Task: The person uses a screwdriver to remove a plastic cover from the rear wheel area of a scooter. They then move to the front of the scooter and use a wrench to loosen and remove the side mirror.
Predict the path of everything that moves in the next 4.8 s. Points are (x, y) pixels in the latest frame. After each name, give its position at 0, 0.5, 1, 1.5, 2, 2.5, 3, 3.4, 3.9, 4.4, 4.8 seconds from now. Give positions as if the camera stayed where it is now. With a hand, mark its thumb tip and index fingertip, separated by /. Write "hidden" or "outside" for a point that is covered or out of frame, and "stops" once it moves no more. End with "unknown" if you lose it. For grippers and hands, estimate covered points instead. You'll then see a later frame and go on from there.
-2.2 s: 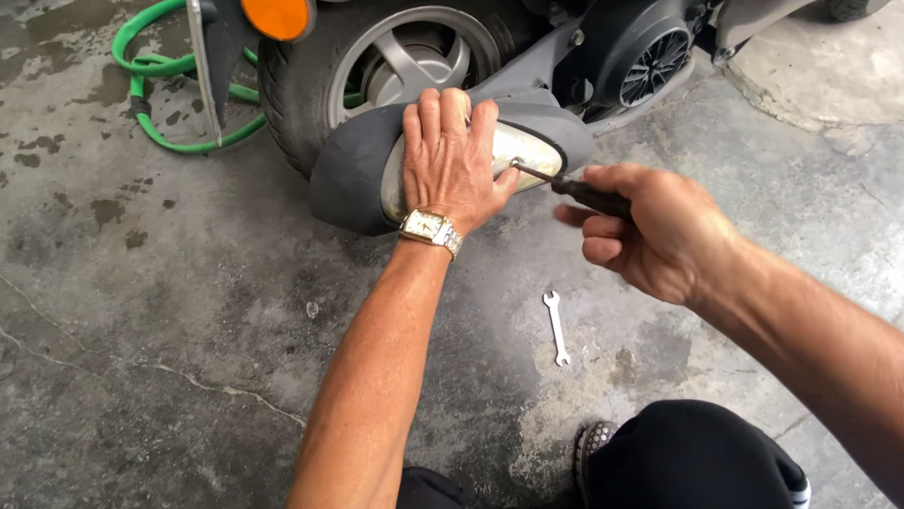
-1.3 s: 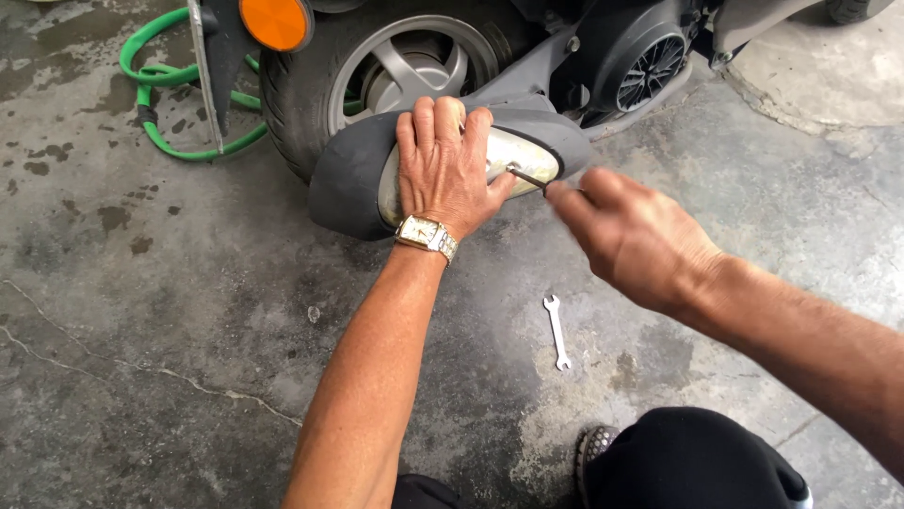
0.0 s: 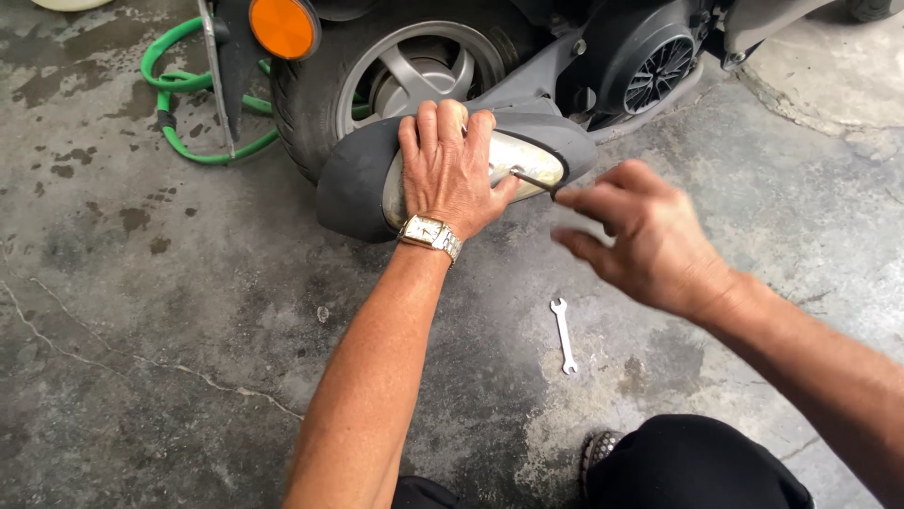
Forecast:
left hand: (508, 176)/(485, 132) (507, 175)/(481, 133) (510, 172)/(480, 134) (517, 171)/(482, 131) (511, 174)/(479, 132) (520, 178)/(480, 125) (498, 162)/(508, 167) (500, 164)/(507, 168) (518, 159)/(502, 172) stops
right hand: (565, 230)/(563, 196) (576, 209)/(560, 208) (570, 201)/(569, 204) (569, 206)/(569, 180) (556, 210)/(571, 194) (568, 202)/(596, 211) (571, 188)/(604, 202) (563, 210)/(570, 171) (573, 211)/(569, 195) (567, 207)/(583, 202) (581, 193)/(587, 162)

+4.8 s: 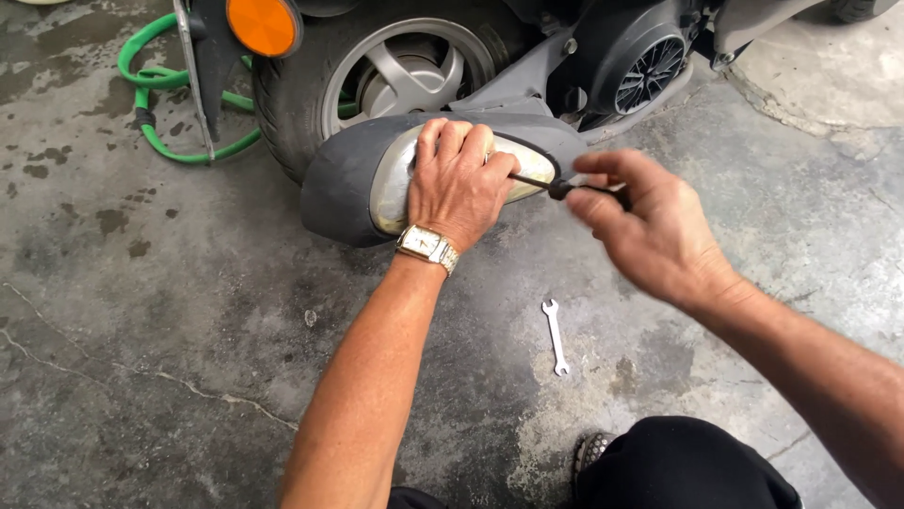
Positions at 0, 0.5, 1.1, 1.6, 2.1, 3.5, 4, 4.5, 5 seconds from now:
right hand: (574, 197)/(580, 165) (570, 211)/(568, 192) (571, 203)/(569, 188) (565, 193)/(565, 168) (565, 207)/(553, 188) (570, 218)/(556, 192) (562, 226)/(559, 198) (567, 209)/(564, 192) (573, 212)/(578, 200)

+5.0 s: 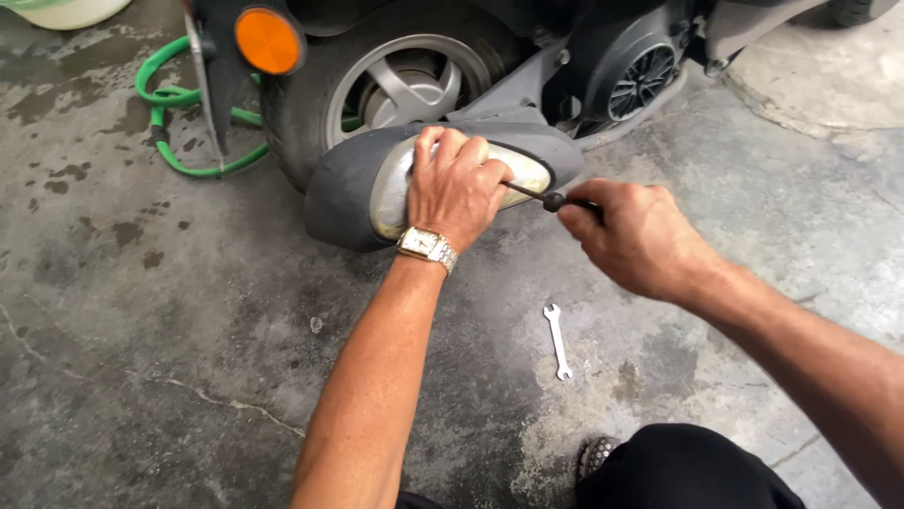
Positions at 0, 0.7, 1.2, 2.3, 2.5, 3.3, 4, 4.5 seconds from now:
black-handled screwdriver: (557, 202) (569, 221) (566, 184) (547, 177) (548, 177) (588, 208) (701, 256) (881, 315)
silver and cream oval plastic cover: (456, 182) (456, 182) (467, 179) (452, 182) (454, 180) (509, 248) (589, 265) (711, 287)
left hand: (504, 178)/(499, 182) (514, 179)/(495, 176) (502, 183)/(476, 184) (398, 136)/(408, 137) (441, 188)/(417, 133) (507, 318)/(494, 302) (558, 286)/(574, 281) (683, 299)/(695, 304)
right hand: (562, 214)/(568, 203) (573, 248)/(583, 230) (529, 180)/(540, 207) (509, 144)/(516, 180) (514, 147)/(529, 179) (551, 230)/(561, 226) (660, 259)/(685, 223) (820, 301)/(857, 274)

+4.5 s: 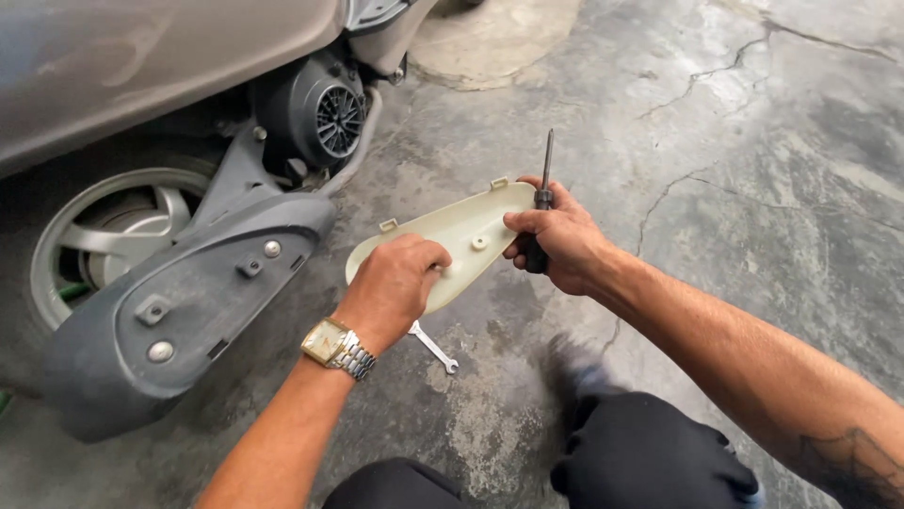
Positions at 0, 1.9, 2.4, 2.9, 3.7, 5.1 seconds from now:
black-handled screwdriver: (542, 202) (551, 111) (546, 97) (513, 116) (518, 130) outside
silver and cream oval plastic cover: (449, 249) (507, 109) stops
silver open-end wrench: (432, 346) (428, 331) (419, 325) (412, 319) (420, 281) outside
left hand: (434, 271)/(443, 269) (445, 357)/(409, 362) unknown
right hand: (507, 217)/(519, 184) (538, 110)/(546, 98) (538, 100)/(543, 95) (517, 122)/(514, 110) (525, 138)/(524, 125) outside

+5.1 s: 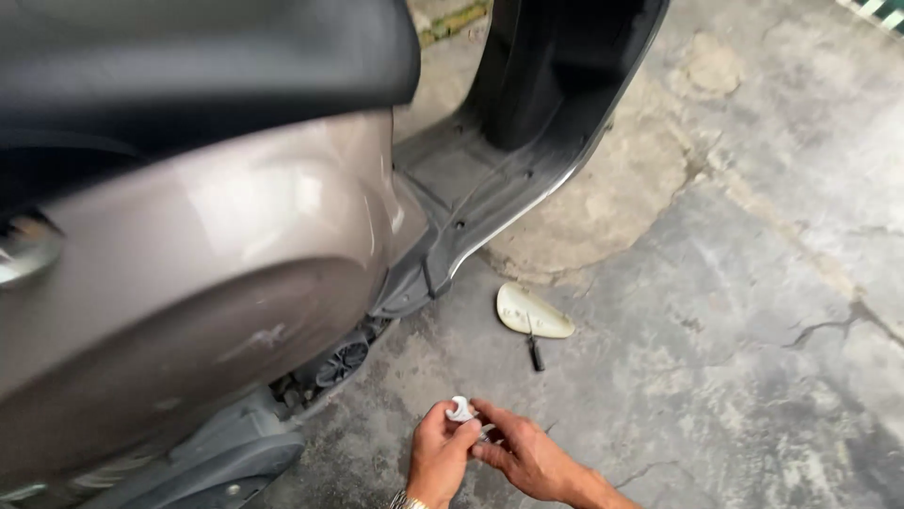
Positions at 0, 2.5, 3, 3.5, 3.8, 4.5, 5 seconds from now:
silver open-end wrench: (472, 421) hidden outside outside outside outside outside
left hand: (474, 422)/(473, 413) outside outside outside outside outside outside

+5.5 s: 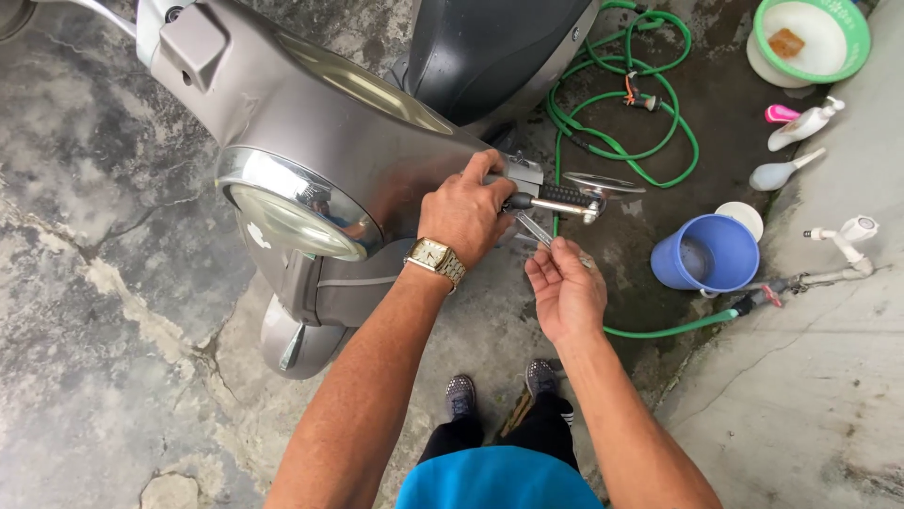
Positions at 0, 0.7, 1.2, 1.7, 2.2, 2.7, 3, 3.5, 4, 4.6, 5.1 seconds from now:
silver open-end wrench: (544, 236) (540, 235) (542, 241) (553, 231) (547, 244) (576, 221) (554, 232) (553, 226) (558, 214) hidden hidden
chrome side mirror: (602, 185) (602, 185) (602, 185) (612, 189) (613, 193) (617, 188) (619, 186) (622, 184) (618, 189) (622, 181) (619, 178)
left hand: (507, 224)/(508, 195) (508, 225)/(510, 194) (584, 187)/(575, 164) (652, 168)/(620, 202) (662, 179)/(630, 203) (633, 227)/(610, 211) (623, 228)/(596, 211) (619, 228)/(604, 213) (618, 230)/(601, 212) (621, 219)/(638, 199) (603, 213)/(624, 208)
right hand: (555, 239)/(563, 245) (544, 247)/(549, 235) (543, 240)/(545, 228) (550, 227)/(552, 223) (533, 242)/(529, 243) (565, 205)/(570, 213) (556, 220)/(560, 215) (558, 219)/(559, 218) (563, 211)/(569, 209) (574, 195)/(576, 195) (563, 198)/(563, 198)

